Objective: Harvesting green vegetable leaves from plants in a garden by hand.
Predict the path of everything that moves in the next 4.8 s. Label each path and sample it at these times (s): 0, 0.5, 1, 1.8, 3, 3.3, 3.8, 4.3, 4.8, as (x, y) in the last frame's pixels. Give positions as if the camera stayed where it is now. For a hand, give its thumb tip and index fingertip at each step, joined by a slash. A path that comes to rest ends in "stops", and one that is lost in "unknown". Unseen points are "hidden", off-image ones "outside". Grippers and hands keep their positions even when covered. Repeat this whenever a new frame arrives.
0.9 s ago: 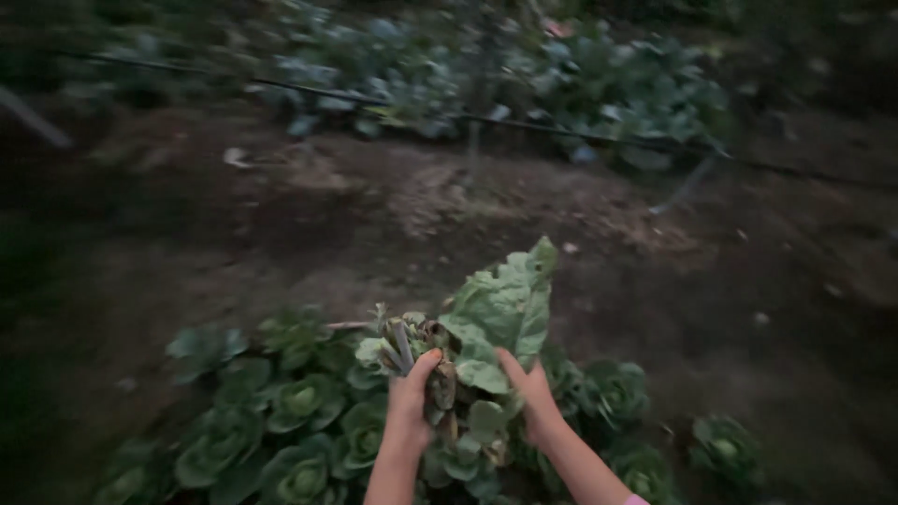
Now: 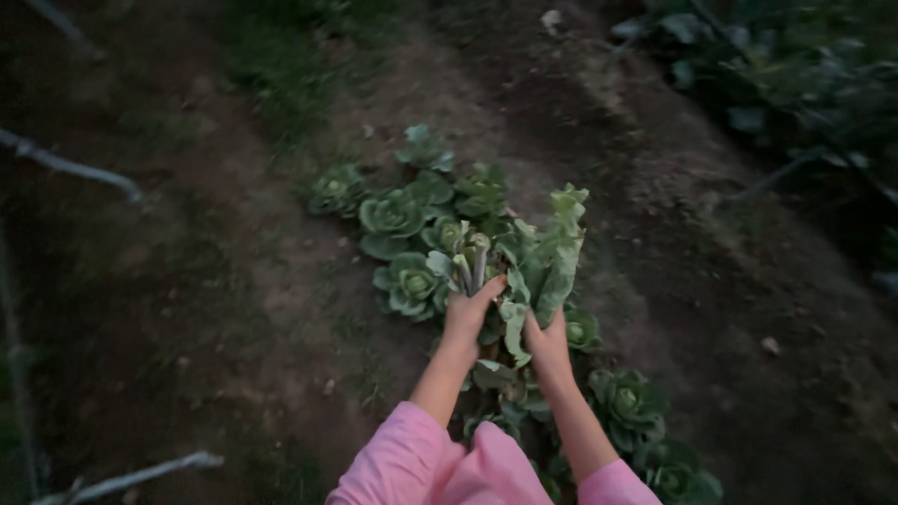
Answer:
bunch of green leaves and stalks: (515, 274) (504, 331) (423, 353) (407, 310) (410, 207) (404, 190) (399, 185) (386, 192) (369, 205)
left hand: (498, 281)/(484, 269) (491, 356)/(487, 348) (406, 378)/(406, 366) (396, 330)/(395, 322) (399, 220)/(386, 219) (394, 199)/(380, 195) (388, 196)/(381, 195) (382, 200)/(377, 201) (366, 212)/(364, 212)
right hand: (525, 306)/(536, 288) (529, 360)/(533, 325) (446, 371)/(441, 333) (428, 315)/(418, 284) (428, 219)/(428, 204) (421, 200)/(420, 184) (414, 194)/(412, 181) (407, 203)/(398, 192) (388, 211)/(379, 189)

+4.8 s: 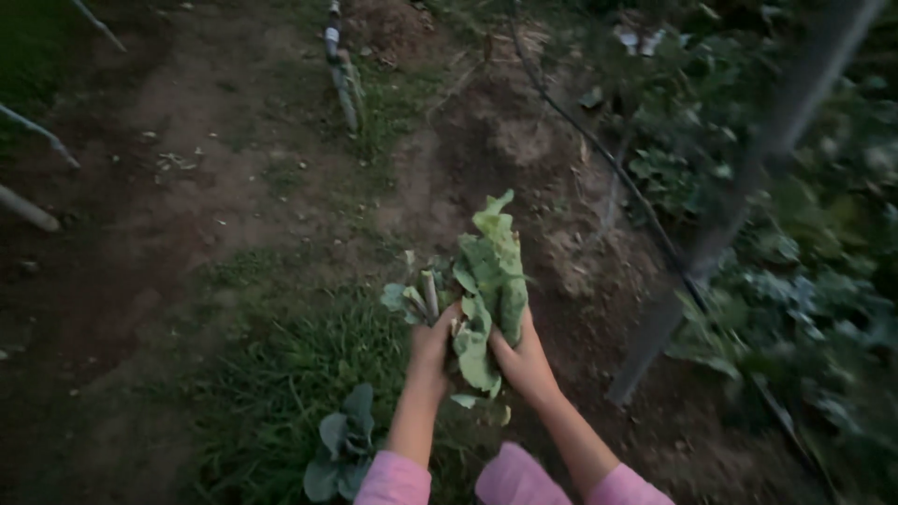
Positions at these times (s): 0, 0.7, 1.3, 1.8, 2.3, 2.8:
bunch of green leaves and stalks: (474, 299) (449, 259) (445, 259) (461, 232) (464, 247) (467, 236)
left hand: (460, 305)/(463, 301) (430, 273)/(436, 279) (423, 279)/(428, 274) (444, 255)/(443, 247) (451, 267)/(445, 261) (456, 246)/(444, 234)
right hand: (490, 326)/(505, 290) (474, 284)/(473, 268) (448, 314)/(471, 250) (452, 285)/(477, 232) (463, 295)/(476, 252) (462, 282)/(474, 247)

